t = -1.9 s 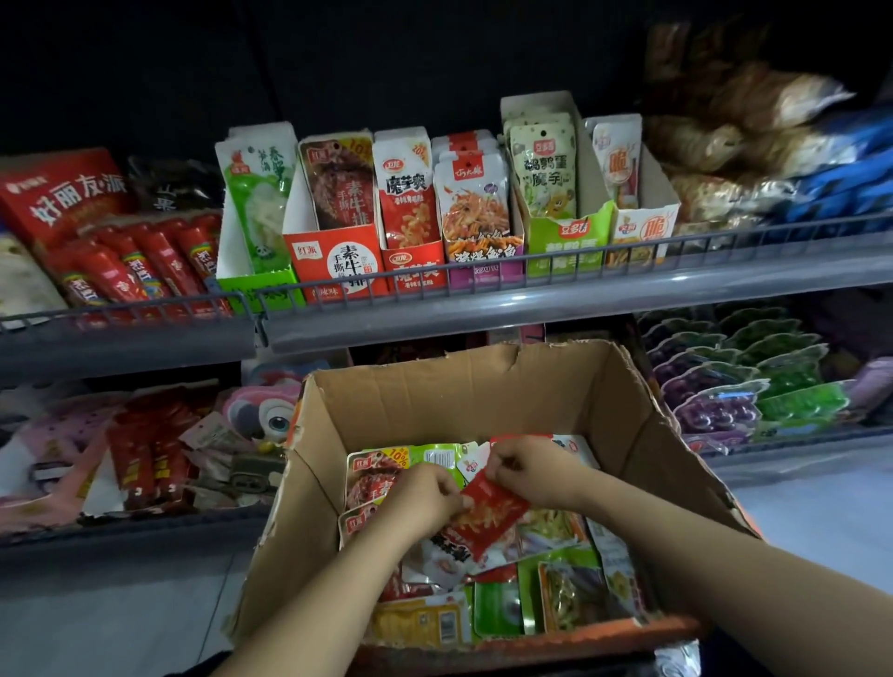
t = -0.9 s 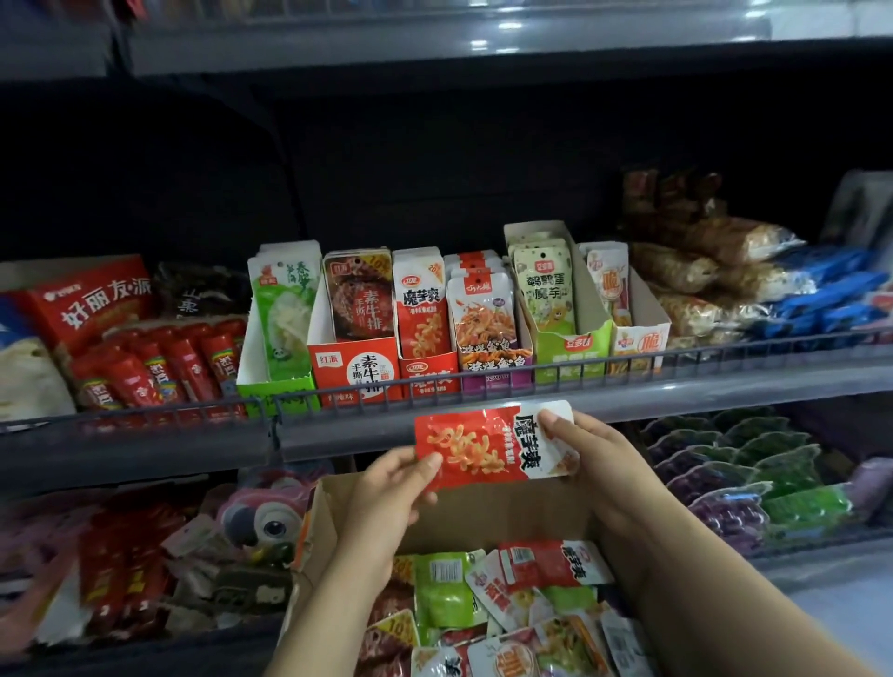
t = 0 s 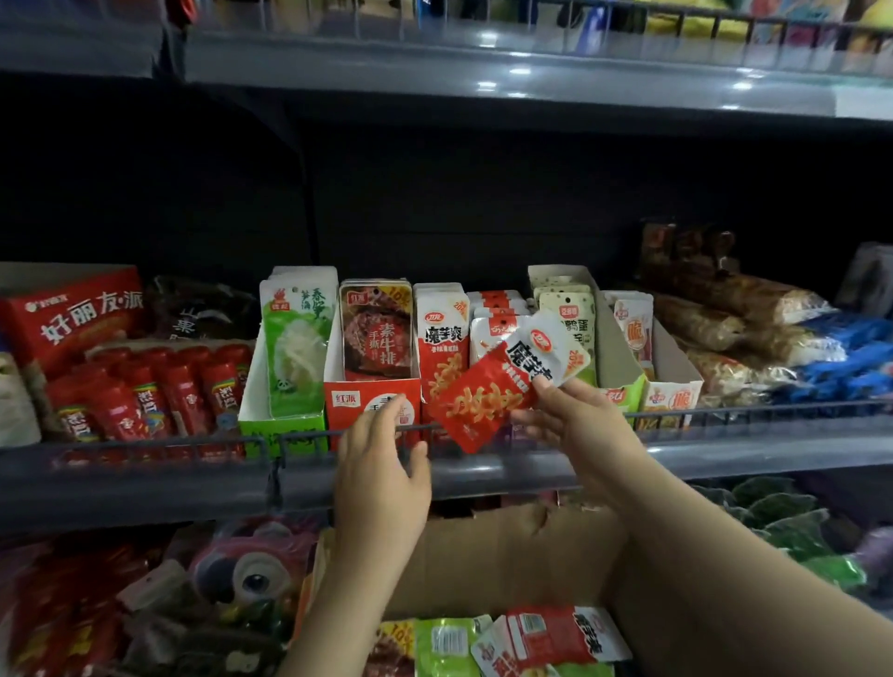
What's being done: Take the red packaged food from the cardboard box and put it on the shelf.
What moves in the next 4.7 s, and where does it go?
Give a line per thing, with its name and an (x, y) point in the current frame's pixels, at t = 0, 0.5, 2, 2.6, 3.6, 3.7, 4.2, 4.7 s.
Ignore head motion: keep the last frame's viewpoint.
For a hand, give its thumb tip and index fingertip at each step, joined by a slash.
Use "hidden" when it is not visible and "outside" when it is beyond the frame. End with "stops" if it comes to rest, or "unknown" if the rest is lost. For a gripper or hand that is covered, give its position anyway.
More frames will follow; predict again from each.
red and white konjac snack packet: (508, 381) (474, 292) (442, 339) stops
white and orange snack packet: outside outside outside outside (531, 606) (534, 577) (603, 419) (659, 350)
left hand: (421, 437)/(405, 392) (427, 473)/(431, 391) (483, 573)/(494, 550) outside (482, 569)/(480, 576) (477, 538)/(479, 537) (557, 362)/(550, 359) (625, 287)/(615, 284)
right hand: (533, 378)/(522, 384) (493, 273)/(490, 275) (530, 587)/(537, 548) outside (527, 599)/(541, 595) (532, 564)/(538, 562) (625, 437)/(623, 426) (671, 403)/(679, 372)

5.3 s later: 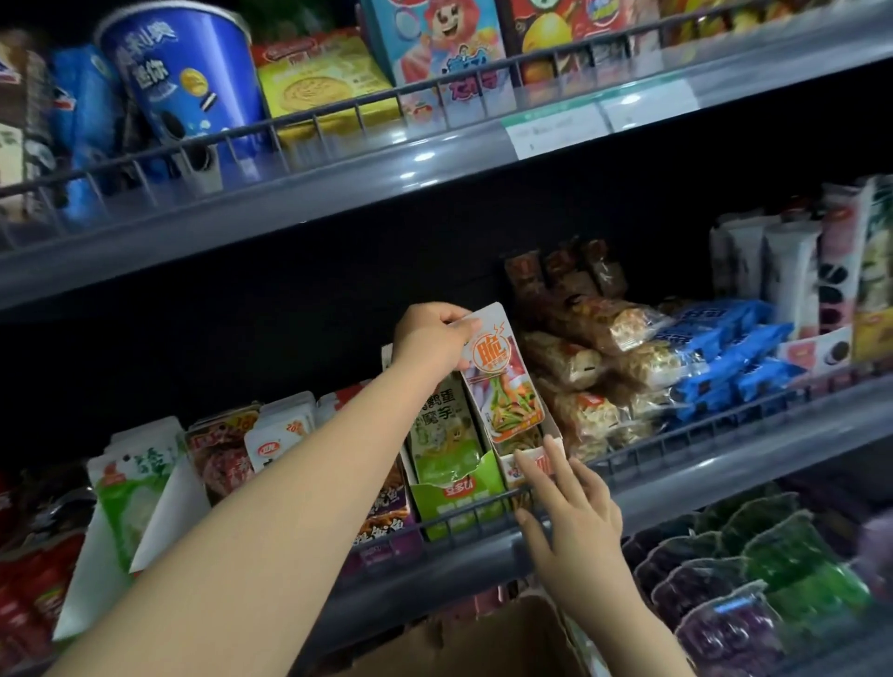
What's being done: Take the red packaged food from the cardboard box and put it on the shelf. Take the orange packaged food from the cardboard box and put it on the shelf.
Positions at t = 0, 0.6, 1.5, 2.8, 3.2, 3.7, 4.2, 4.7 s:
white and orange snack packet: (501, 382) (513, 407) (503, 396) stops
red and white konjac snack packet: outside outside outside outside outside outside outside (294, 609)
left hand: (477, 314)/(478, 315) (497, 364)/(495, 347) (414, 616)/(411, 563) outside outside outside (290, 670)/(278, 661) (263, 649)/(269, 625)
right hand: (518, 499)/(516, 439) (514, 507)/(516, 441) (469, 608)/(459, 534) outside outside outside outside (361, 611)/(358, 608)

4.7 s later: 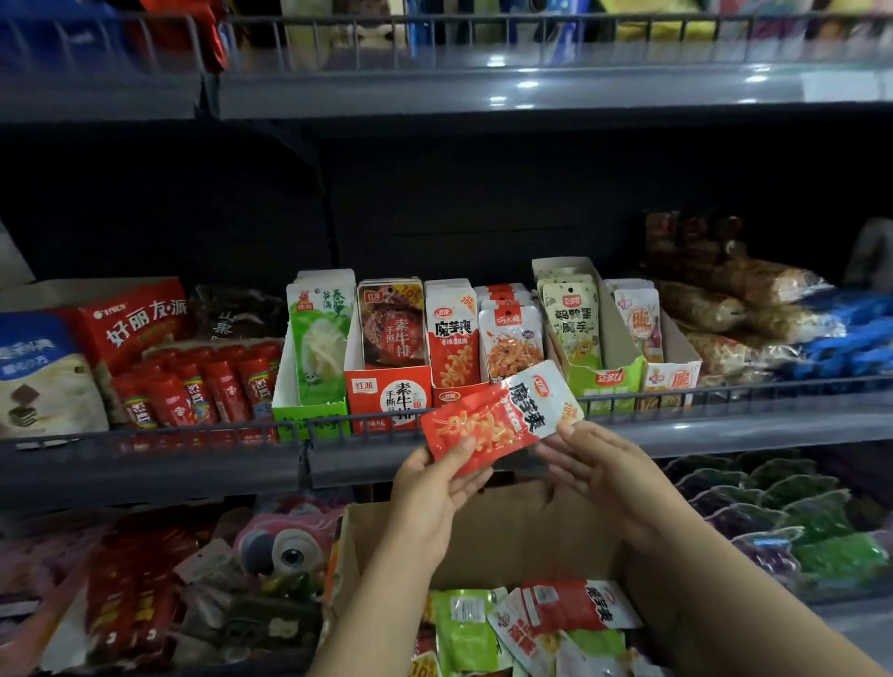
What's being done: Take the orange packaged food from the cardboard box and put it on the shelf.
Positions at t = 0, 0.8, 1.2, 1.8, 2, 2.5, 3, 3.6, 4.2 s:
red and white konjac snack packet: (501, 417) (473, 306) (455, 333) stops
dark red veggie steak packet: (388, 622) (388, 622) (388, 622) (388, 622) (388, 622) (388, 622) (388, 622) (388, 622) (446, 622)
left hand: (475, 438)/(469, 428) (449, 453)/(445, 390) (453, 475)/(444, 396) (449, 451)/(441, 387) (448, 446)/(446, 388) (499, 544)/(500, 511) (476, 618)/(472, 586) (450, 634)/(433, 583) (460, 616)/(453, 608)
right hand: (558, 429)/(546, 431) (489, 284)/(487, 283) (462, 310)/(463, 308) (470, 321)/(485, 302) (477, 344)/(488, 327) (527, 533)/(536, 516) (523, 634)/(524, 606) (506, 667)/(505, 627) (504, 645)/(501, 614)

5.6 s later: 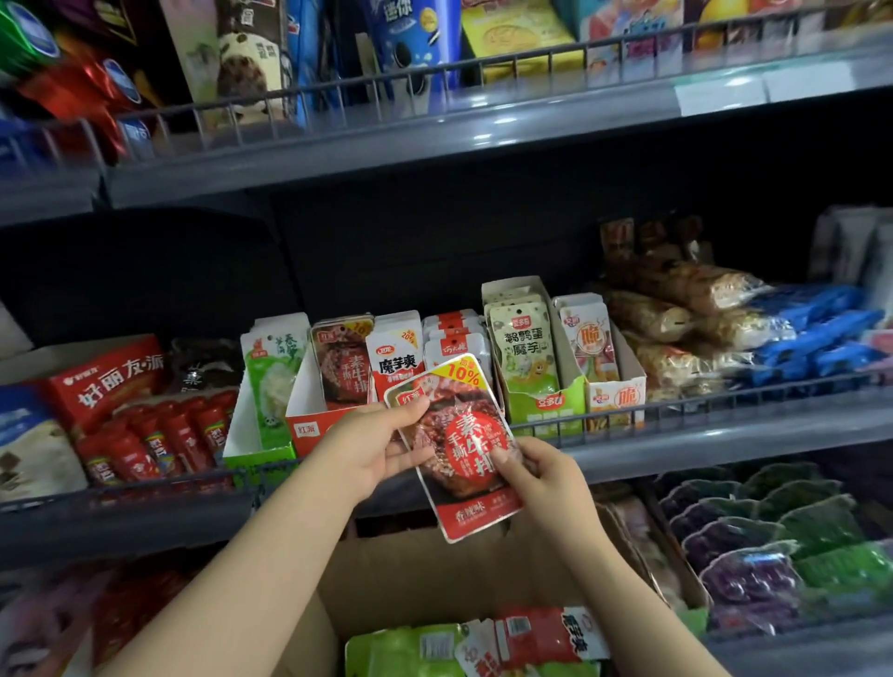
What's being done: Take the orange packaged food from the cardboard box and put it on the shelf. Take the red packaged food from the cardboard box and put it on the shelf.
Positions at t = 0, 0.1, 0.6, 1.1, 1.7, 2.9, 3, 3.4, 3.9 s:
dark red veggie steak packet: (455, 447) (446, 439) (357, 347) (318, 333) (347, 372) (331, 372) stops
left hand: (434, 405)/(425, 409) (424, 394)/(416, 400) (331, 308)/(329, 313) (300, 301)/(298, 303) (322, 337)/(314, 331) (359, 455)/(348, 431) (378, 501)/(369, 478) (436, 669)/(429, 646) outside
right hand: (492, 446)/(489, 448) (482, 443)/(480, 448) (384, 364)/(387, 369) (339, 290)/(341, 296) (361, 324)/(370, 321) (399, 453)/(402, 442) (419, 504)/(422, 486) outside/(456, 657) outside

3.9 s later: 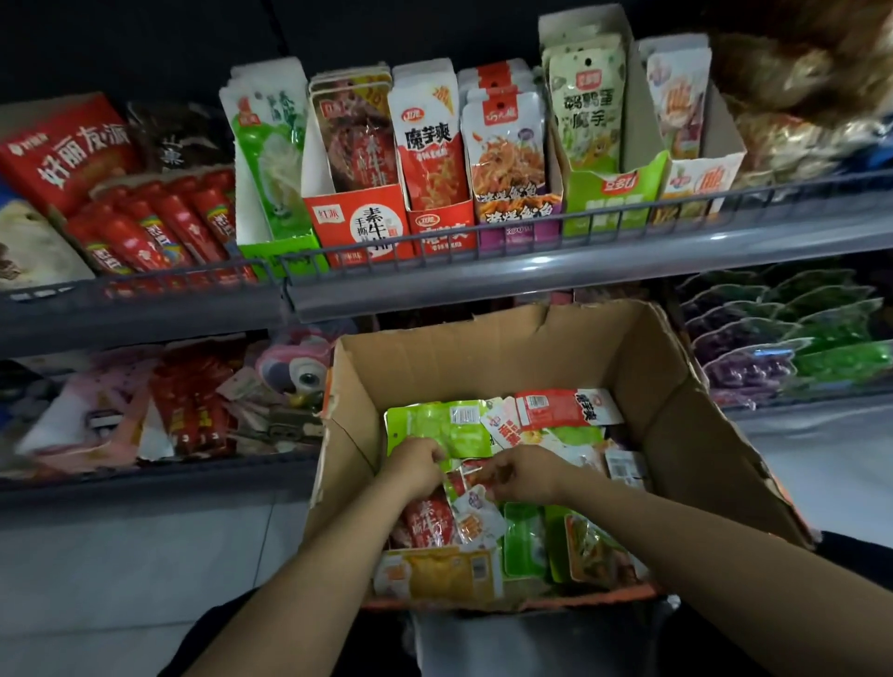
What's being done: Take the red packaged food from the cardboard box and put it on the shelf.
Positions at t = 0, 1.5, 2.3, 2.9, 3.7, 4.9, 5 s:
dark red veggie steak packet: (427, 519) (455, 312) outside (348, 140) (349, 142) (356, 139) (356, 139)
left hand: (444, 472)/(441, 451) (402, 250)/(400, 265) outside (318, 108)/(307, 104) (318, 90)/(306, 87) (472, 410)/(462, 406) (464, 416)/(452, 406)
right hand: (484, 493)/(479, 477) (504, 246)/(499, 263) outside (373, 95)/(380, 95) (370, 85)/(377, 63) (512, 424)/(512, 413) (508, 432)/(508, 421)

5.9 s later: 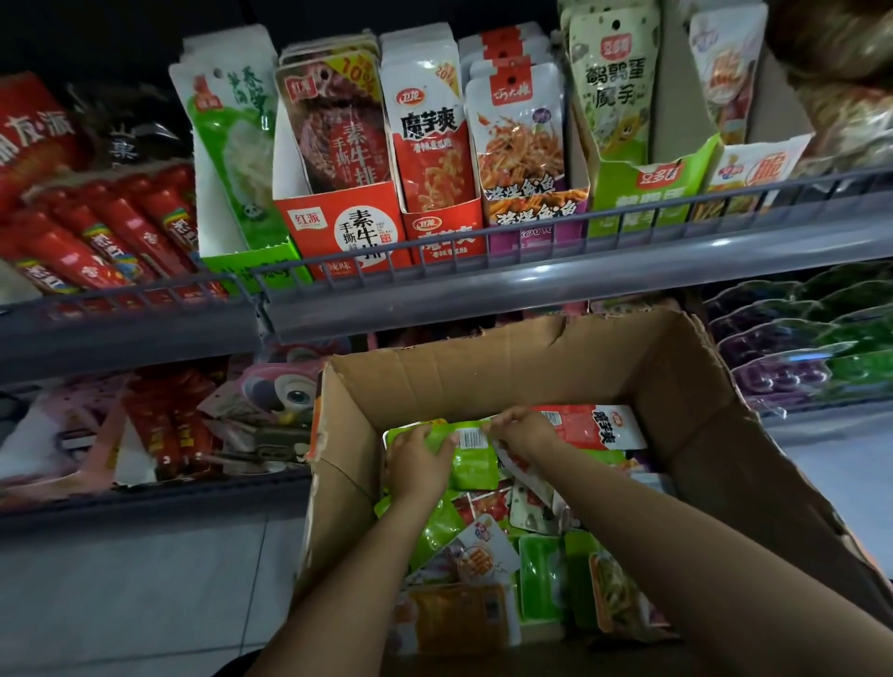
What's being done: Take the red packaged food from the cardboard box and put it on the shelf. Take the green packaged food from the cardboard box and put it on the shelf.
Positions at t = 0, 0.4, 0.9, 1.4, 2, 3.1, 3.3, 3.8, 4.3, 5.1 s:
green quail egg snack packet: (467, 455) (459, 454) (461, 448) (528, 417) (644, 244) (625, 98) (623, 99) (614, 105) (622, 88) (622, 88)
left hand: (454, 430)/(427, 425) (454, 403)/(432, 418) (466, 449)/(459, 448) (491, 431)/(482, 400) (607, 150)/(597, 167) (619, 28)/(624, 1) (616, 25)/outside (614, 31)/outside (625, 71)/(621, 23) (512, 407)/(511, 398)
right hand: (482, 428)/(498, 430) (472, 420)/(479, 426) (505, 485)/(517, 487) (571, 430)/(572, 424) (700, 247)/(696, 242) (689, 186)/(679, 152) (687, 187)/(680, 151) (687, 187)/(683, 142) (668, 209)/(684, 128) (564, 425)/(551, 404)

